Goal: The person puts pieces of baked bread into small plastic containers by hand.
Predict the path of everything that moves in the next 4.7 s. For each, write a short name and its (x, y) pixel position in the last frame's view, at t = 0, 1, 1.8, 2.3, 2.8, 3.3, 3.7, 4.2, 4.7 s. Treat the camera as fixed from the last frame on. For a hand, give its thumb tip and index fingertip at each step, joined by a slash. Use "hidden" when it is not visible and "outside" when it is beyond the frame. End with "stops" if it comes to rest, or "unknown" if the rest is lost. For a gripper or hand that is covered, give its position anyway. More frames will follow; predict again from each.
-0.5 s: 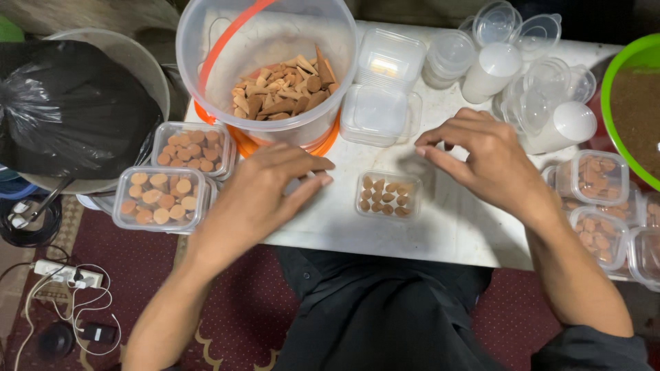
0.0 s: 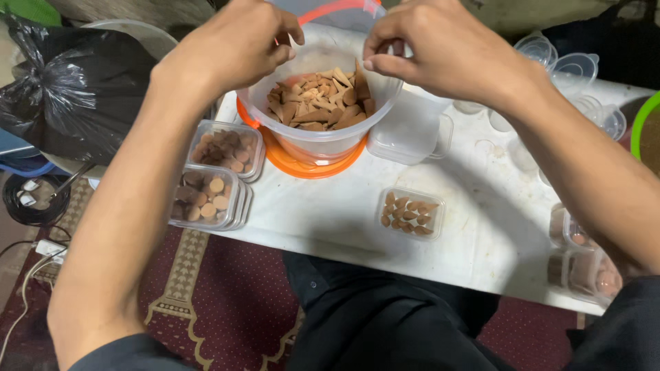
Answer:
tan cone-shaped bread piece: hidden hidden (409, 75) (469, 189) (424, 203) (415, 202) stops
tan cone-shaped bread piece: hidden hidden (329, 60) (405, 189) (403, 199) stops
left hand: (281, 50)/(294, 43) (285, 92)/(290, 91) (315, 60)/(325, 59) (404, 193)/(411, 185) (396, 207)/(403, 197) stops
right hand: (373, 65)/(371, 67) (339, 72)/(345, 77) (419, 73)/(415, 66) (473, 197)/(467, 177) (424, 211)/(423, 197) (418, 211)/(417, 195) (416, 210)/(414, 196) (412, 208)/(415, 203) (424, 203)/(427, 202)

